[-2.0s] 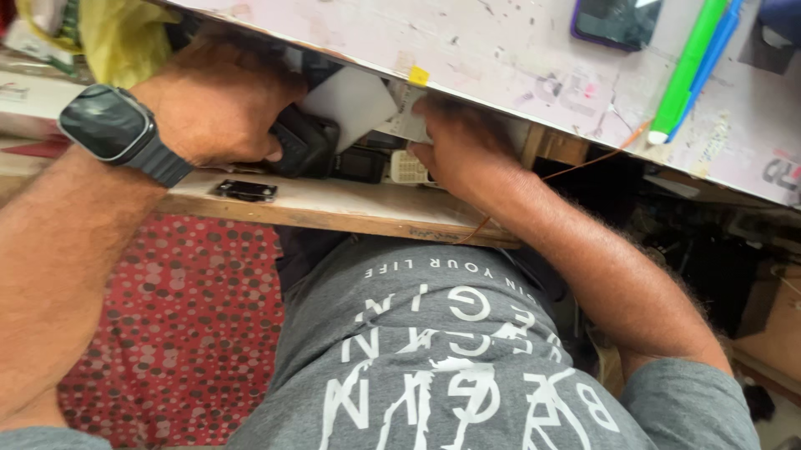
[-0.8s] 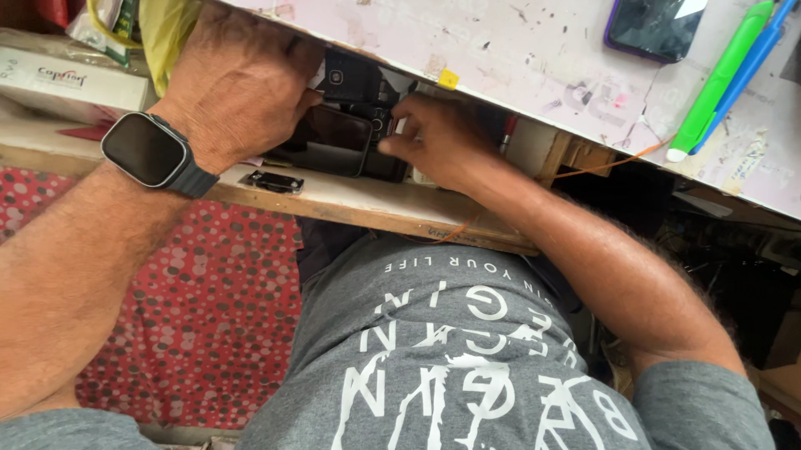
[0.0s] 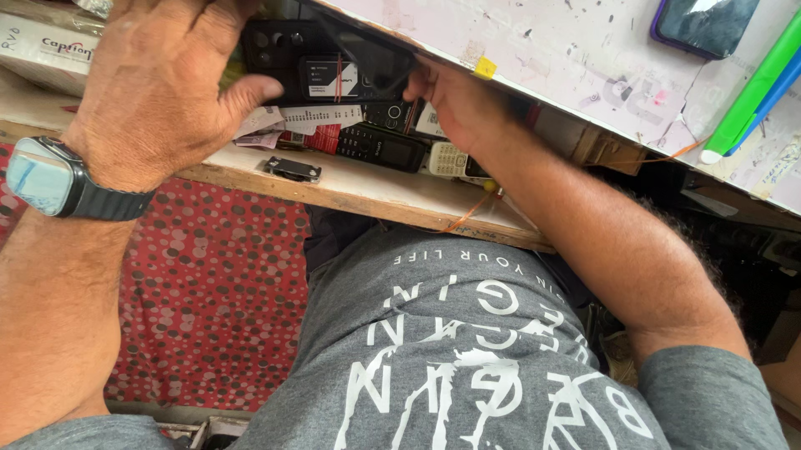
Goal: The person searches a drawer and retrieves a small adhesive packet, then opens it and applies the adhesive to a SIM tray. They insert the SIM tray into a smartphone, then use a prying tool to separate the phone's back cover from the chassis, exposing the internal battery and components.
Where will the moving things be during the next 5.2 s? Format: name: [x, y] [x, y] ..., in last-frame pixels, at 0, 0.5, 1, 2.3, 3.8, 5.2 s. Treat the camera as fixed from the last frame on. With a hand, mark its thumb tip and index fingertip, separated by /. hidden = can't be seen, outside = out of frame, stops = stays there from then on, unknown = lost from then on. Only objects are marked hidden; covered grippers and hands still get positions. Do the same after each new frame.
wooden drawer: [300, 119] [300, 119] [253, 76] [282, 124] [290, 126] [290, 126]
black phone bundle with rubber band: [320, 69] [320, 69] [320, 69] [320, 69] [320, 69] [312, 103]
dark glossy phone panel: [369, 56] [369, 18] [366, 19] [375, 44] outside [314, 8]
white plastic sheet: hidden hidden hidden [459, 88] [469, 82] [428, 76]
yellow plastic bag: outside outside outside outside outside [229, 38]
left hand: [273, 92]/[242, 16] [234, 105]/[222, 84] [294, 215]/[263, 149] [341, 111]/[327, 86] [374, 86]/[416, 62] [213, 16]/[212, 14]
right hand: [424, 48]/[412, 56] [416, 39]/[413, 19] [414, 238]/[414, 176] [527, 296]/[527, 290] [520, 105]/[526, 69] [372, 123]/[392, 78]

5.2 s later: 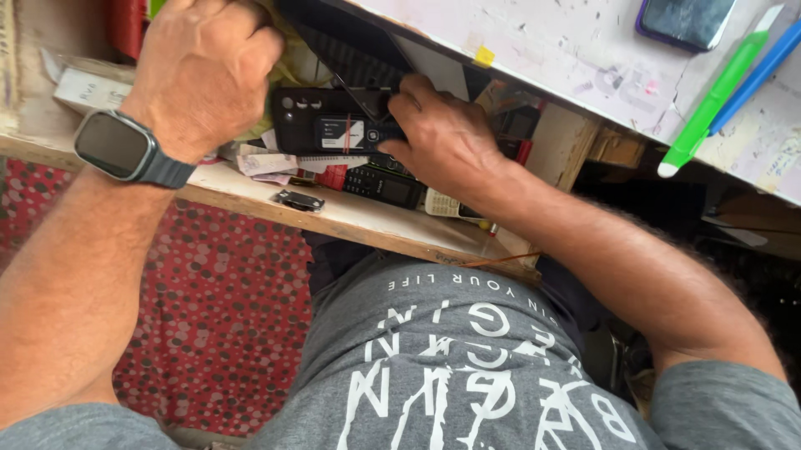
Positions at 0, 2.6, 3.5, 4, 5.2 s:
black phone bundle with rubber band: [335, 122] [401, 146] [409, 190] [362, 206] [455, 213]
yellow plastic bag: [269, 75] [262, 101] [266, 66] stops
white printed receipt: [333, 161] [333, 161] [329, 149] [328, 147] [334, 101]
red and white paper packet: [325, 176] [325, 176] [325, 176] [337, 174] [396, 180]
left hand: [260, 56]/[259, 54] [234, 93]/[235, 86] [309, 106]/[337, 107] [304, 114]/[335, 107] [384, 182]/[418, 132]
right hand: [386, 148]/[404, 110] [427, 195]/[432, 105] [432, 226]/[431, 150] [358, 192]/[380, 177] [452, 174]/[444, 171]

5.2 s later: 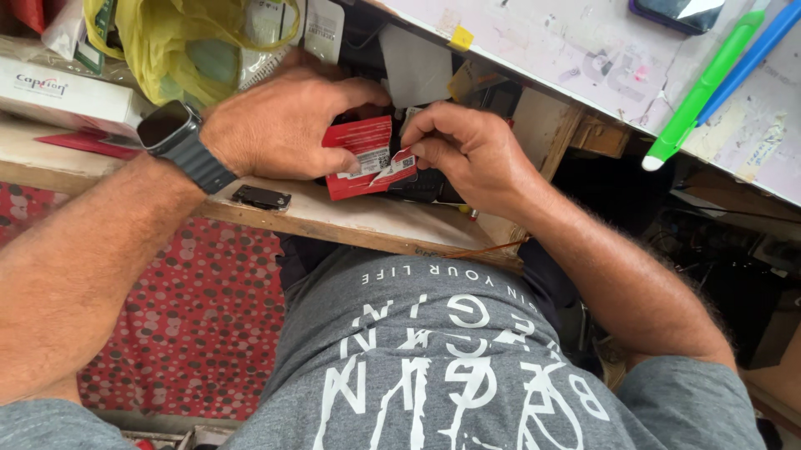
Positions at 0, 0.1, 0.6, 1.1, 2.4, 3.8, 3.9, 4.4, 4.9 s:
red and white paper packet: [359, 156] [367, 152] [373, 137] [367, 124] [382, 79] [411, 147] [404, 136] [400, 116] [441, 25]
narrow red and black packet strip: [398, 167] [402, 164] [426, 132] [433, 162] [517, 9] [514, 31] [511, 30] [639, 34] [604, 62]
left hand: [346, 160]/[380, 102] [360, 161]/[389, 111] [377, 154]/[389, 104] [372, 153]/[380, 122] [366, 91]/[344, 29] [404, 125]/[415, 139] [396, 116]/[406, 129] [389, 97]/[420, 102] [455, 49]/[429, 36]
right hand: [419, 147]/[411, 144] [425, 146]/[420, 141] [413, 160]/[411, 149] [442, 166]/[443, 146] [487, 95]/[514, 29] [460, 132]/[473, 105] [479, 117]/[541, 39] [671, 66]/[688, 38] [651, 98]/[685, 84]

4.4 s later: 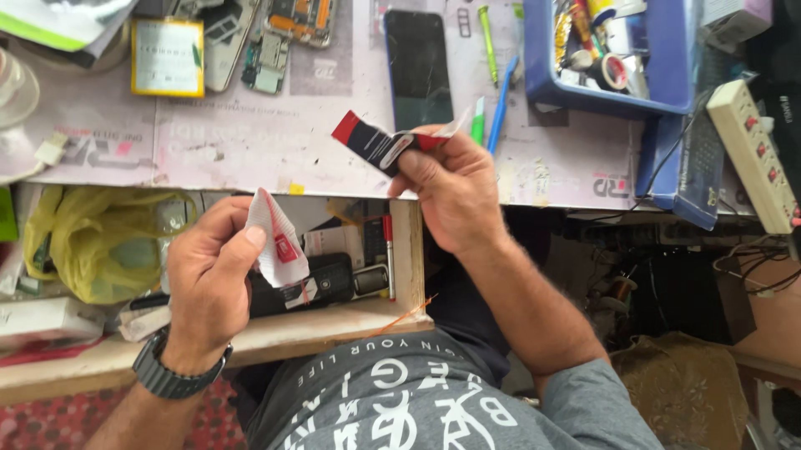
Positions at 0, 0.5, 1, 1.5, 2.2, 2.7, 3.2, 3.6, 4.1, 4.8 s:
red and white paper packet: [275, 238] [276, 179] [255, 142] stops
narrow red and black packet strip: [394, 144] [380, 165] [401, 169] [395, 167] [456, 158] [464, 119] [453, 123] [450, 134] stops
left hand: [254, 231]/[279, 226] [275, 195]/[259, 193] [377, 178]/[361, 120] [404, 180]/[405, 134] [464, 174]/[466, 125] [482, 126]/[473, 74] [469, 109]/[466, 109] [462, 106]/[460, 112] [463, 110]/[457, 113] [462, 126]/[463, 85]
right hand: [413, 156]/[412, 141] [410, 175]/[419, 164] [409, 182]/[432, 174] [442, 226]/[431, 202] [461, 197]/[461, 160] [484, 145]/[470, 128] [472, 153]/[462, 133] [472, 144]/[459, 139] [458, 142]/[452, 135] [466, 135]/[461, 127]

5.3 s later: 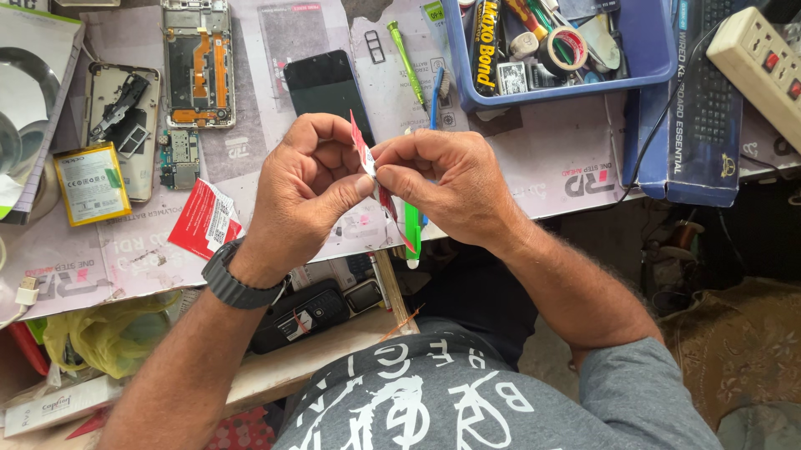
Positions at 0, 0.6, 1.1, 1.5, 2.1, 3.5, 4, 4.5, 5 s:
narrow red and black packet strip: [372, 169] [380, 183] [368, 164] [373, 186] [371, 160] [357, 69] [388, 79] [391, 87] [390, 110]
left hand: [371, 181]/[358, 141] [376, 185]/[380, 152] [369, 175]/[344, 120] [369, 188]/[366, 137] [360, 170]/[373, 135] [324, 57]/[337, 59] [335, 71]/[352, 62] [337, 73]/[352, 65] [350, 86]/[365, 75]
right hand: [383, 174]/[372, 164] [386, 188]/[379, 180] [383, 189]/[388, 180] [389, 191]/[392, 189] [384, 181]/[392, 173] [368, 61]/[370, 59] [378, 62]/[382, 62] [377, 71]/[385, 75] [396, 98]/[398, 95]

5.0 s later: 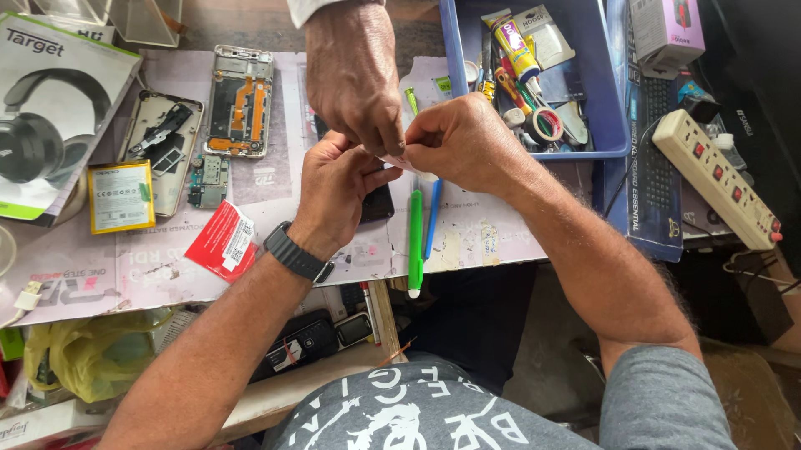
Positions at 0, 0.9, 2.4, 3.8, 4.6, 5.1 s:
narrow red and black packet strip: [403, 162] [405, 168] [418, 163] [444, 153] [450, 143] [464, 149]
left hand: [370, 140]/[383, 131] [383, 165]/[393, 139] [407, 173]/[402, 161] unknown
right hand: [410, 153]/[411, 150] [424, 168]/[419, 157] [432, 167]/[424, 157] [468, 134]/[460, 121] [474, 152]/[478, 136] [477, 158]/[485, 145]

